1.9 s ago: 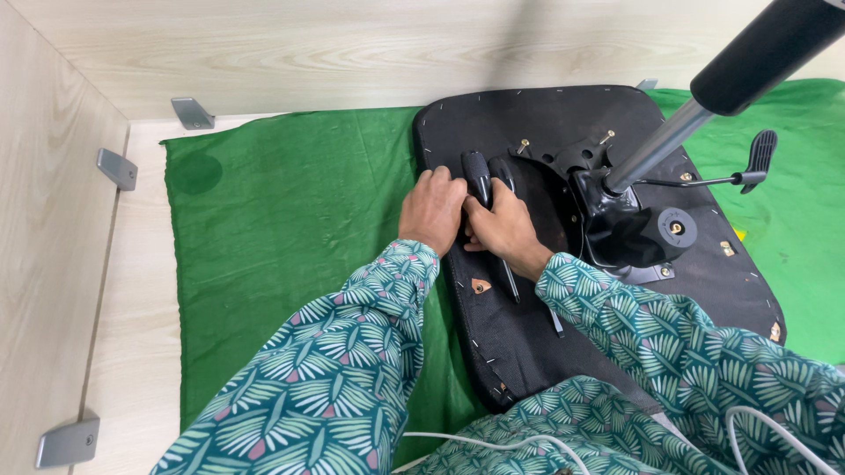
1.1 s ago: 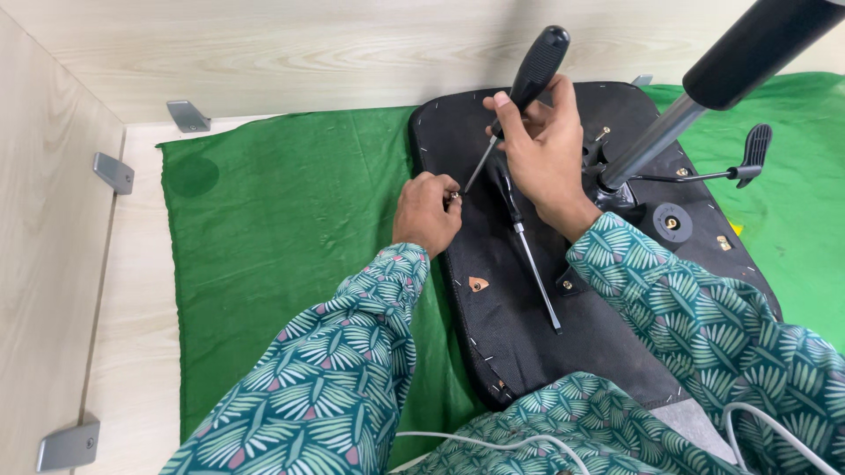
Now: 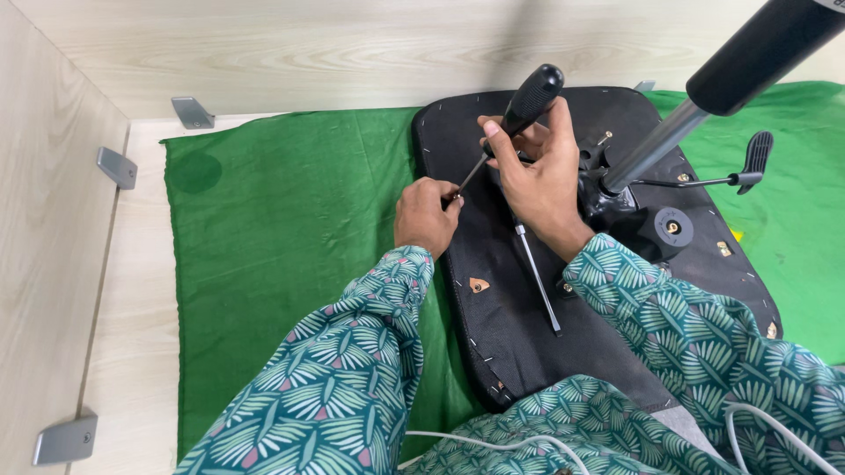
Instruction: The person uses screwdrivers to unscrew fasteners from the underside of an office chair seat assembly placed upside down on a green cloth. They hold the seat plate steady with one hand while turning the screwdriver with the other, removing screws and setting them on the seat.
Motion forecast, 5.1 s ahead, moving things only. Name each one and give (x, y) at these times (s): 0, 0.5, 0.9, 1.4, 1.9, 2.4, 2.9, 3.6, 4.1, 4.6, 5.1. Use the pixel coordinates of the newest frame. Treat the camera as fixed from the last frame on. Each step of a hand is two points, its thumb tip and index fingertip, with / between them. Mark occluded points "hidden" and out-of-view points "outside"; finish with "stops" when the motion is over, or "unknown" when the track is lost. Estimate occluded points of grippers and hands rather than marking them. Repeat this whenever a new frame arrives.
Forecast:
black-handled Phillips screwdriver: (507, 128) (500, 134) (512, 132) (500, 134) (508, 137) (497, 130) (512, 136) (487, 126) (520, 155) (501, 194) (496, 200)
right hand: (492, 126)/(517, 112) (477, 143)/(507, 120) (487, 140)/(506, 116) (473, 141)/(497, 116) (480, 143)/(497, 134) (477, 141)/(493, 110) (498, 139)/(500, 129) (469, 139)/(477, 121) (489, 151)/(488, 149) (480, 190)/(468, 188) (474, 201)/(467, 190)

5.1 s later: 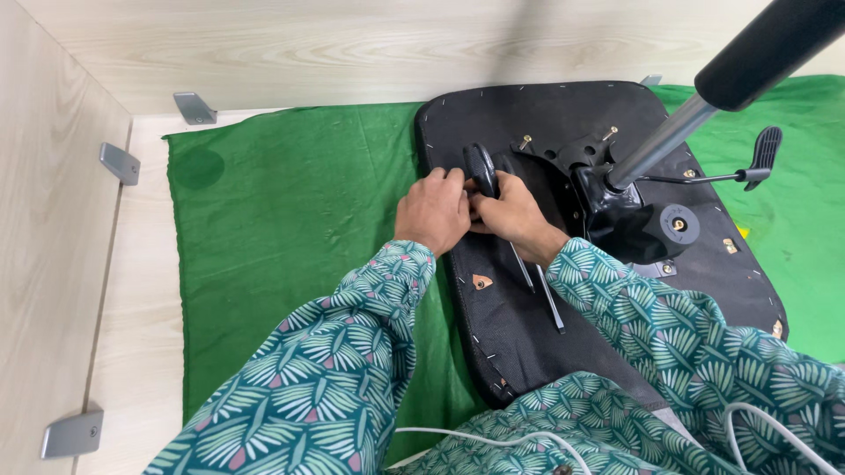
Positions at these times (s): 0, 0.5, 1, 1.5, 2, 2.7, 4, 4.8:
black-handled Phillips screwdriver: (492, 198) (490, 201) (490, 202) (489, 204) (488, 205) (485, 208) (651, 226) (664, 246)
left hand: (465, 195)/(456, 190) (466, 188)/(451, 201) (459, 199)/(454, 197) (460, 199)/(458, 196) (468, 189)/(450, 197) (459, 198)/(449, 194) (583, 291)/(577, 280) (577, 287)/(574, 279)
right hand: (470, 199)/(463, 189) (472, 203)/(466, 194) (470, 203)/(466, 196) (470, 206)/(468, 196) (472, 209)/(467, 196) (465, 209)/(463, 198) (636, 217)/(647, 204) (642, 245)/(663, 231)

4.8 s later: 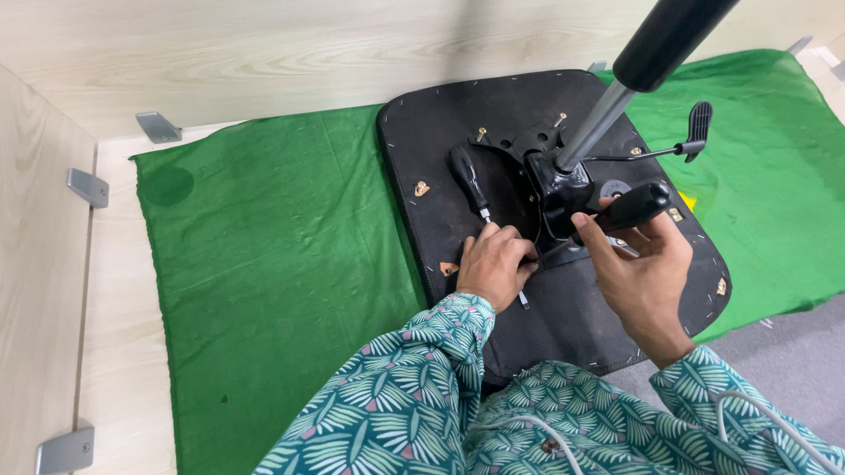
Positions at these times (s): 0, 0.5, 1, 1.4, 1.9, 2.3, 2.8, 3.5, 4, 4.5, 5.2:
black-handled Phillips screwdriver: (602, 223) (609, 222) (598, 214) (603, 217) (552, 201) (515, 232) (493, 222) stops
black-handled flathead screwdriver: (485, 212) (485, 212) (485, 212) (485, 212) (485, 212) (482, 203) (481, 181) (573, 159) (620, 201) stops
left hand: (535, 267)/(532, 260) (532, 269)/(533, 261) (533, 269)/(534, 260) (531, 270)/(533, 259) (514, 222)/(487, 223) (493, 216)/(481, 226) (492, 193)/(480, 209) (555, 256)/(531, 231) (538, 270)/(534, 262) (540, 268)/(534, 260) (542, 261)/(538, 253)
right hand: (583, 223)/(602, 209) (593, 229)/(608, 196) (578, 226)/(596, 210) (586, 231)/(592, 192) (535, 203)/(555, 173) (506, 212)/(505, 215) (485, 231)/(507, 185) (568, 139)/(572, 145) (620, 182)/(646, 171) (619, 195)/(637, 176) (614, 201)/(629, 180)

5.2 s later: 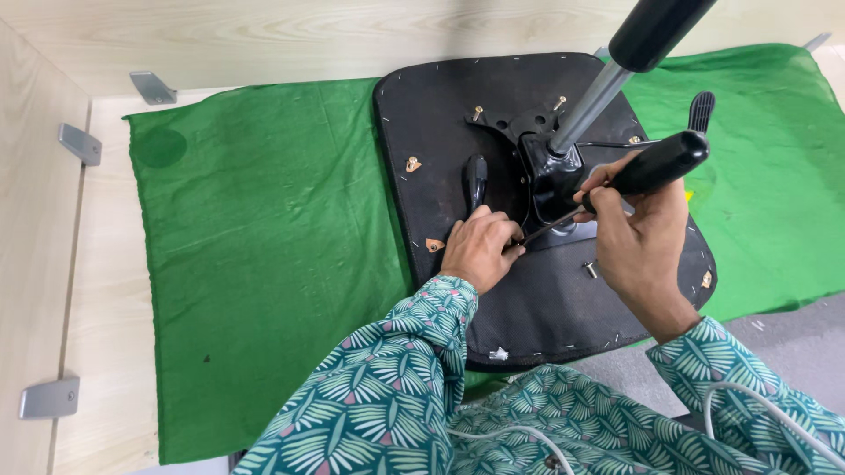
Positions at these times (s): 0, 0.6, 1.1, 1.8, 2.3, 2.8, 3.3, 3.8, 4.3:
black-handled flathead screwdriver: (605, 193) (606, 180) (615, 176) (604, 181) (565, 260) (569, 258) (567, 259) stops
right hand: (599, 190)/(616, 167) (591, 162)/(623, 148) (601, 170)/(646, 119) (570, 163)/(588, 146) (530, 235)/(532, 249) (536, 244)/(530, 244) stops

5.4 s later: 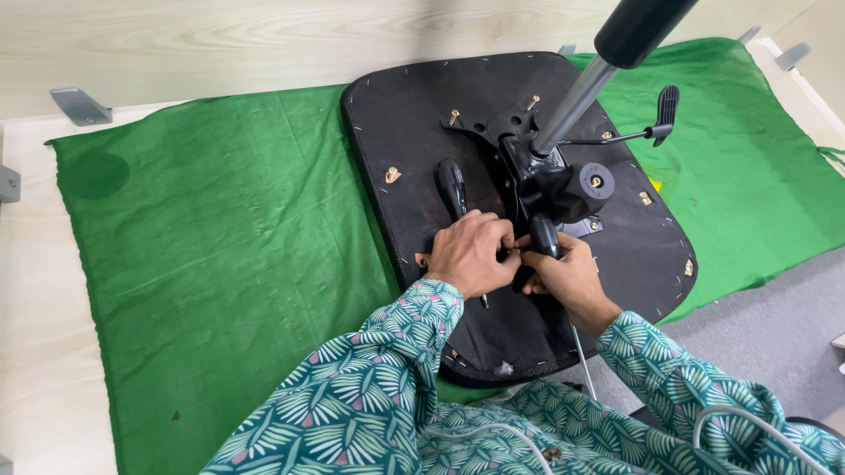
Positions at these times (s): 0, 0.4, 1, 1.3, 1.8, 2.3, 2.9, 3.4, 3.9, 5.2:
black-handled flathead screwdriver: (553, 265) (559, 250) (568, 177) (575, 175) (582, 175) (587, 172) (591, 172) (582, 170) (605, 186) (555, 259)
right hand: (523, 254)/(519, 246) (535, 245)/(524, 224) (561, 155)/(572, 122) (566, 153)/(592, 124) (572, 156)/(603, 126) (561, 173)/(591, 146) (574, 174)/(585, 150) (565, 173)/(580, 155) (590, 176)/(594, 166) (525, 256)/(517, 245)

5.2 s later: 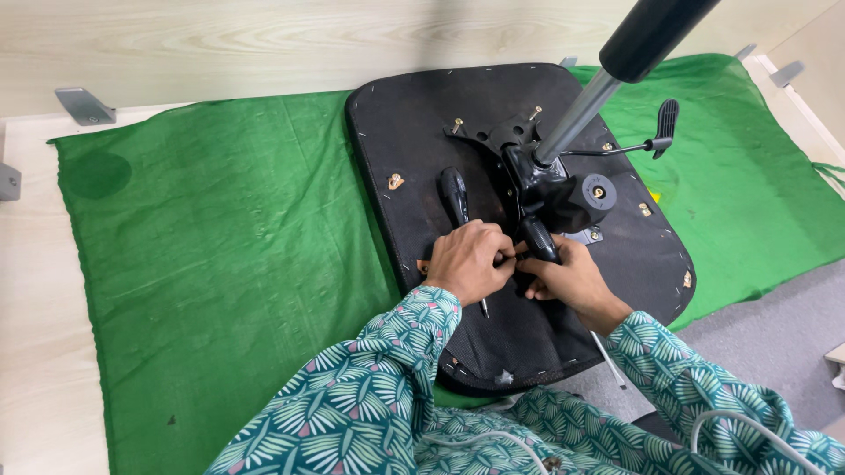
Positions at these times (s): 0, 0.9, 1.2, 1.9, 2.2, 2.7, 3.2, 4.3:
black-handled flathead screwdriver: (553, 267) (557, 254) (601, 201) (610, 190) (609, 189) (590, 183) (605, 188) (547, 258)
right hand: (523, 263)/(516, 251) (527, 250)/(521, 242) (592, 167)/(588, 163) (618, 147)/(635, 148) (596, 146)/(635, 148) (560, 158)/(591, 172) (597, 172)/(595, 139) (516, 251)/(512, 250)

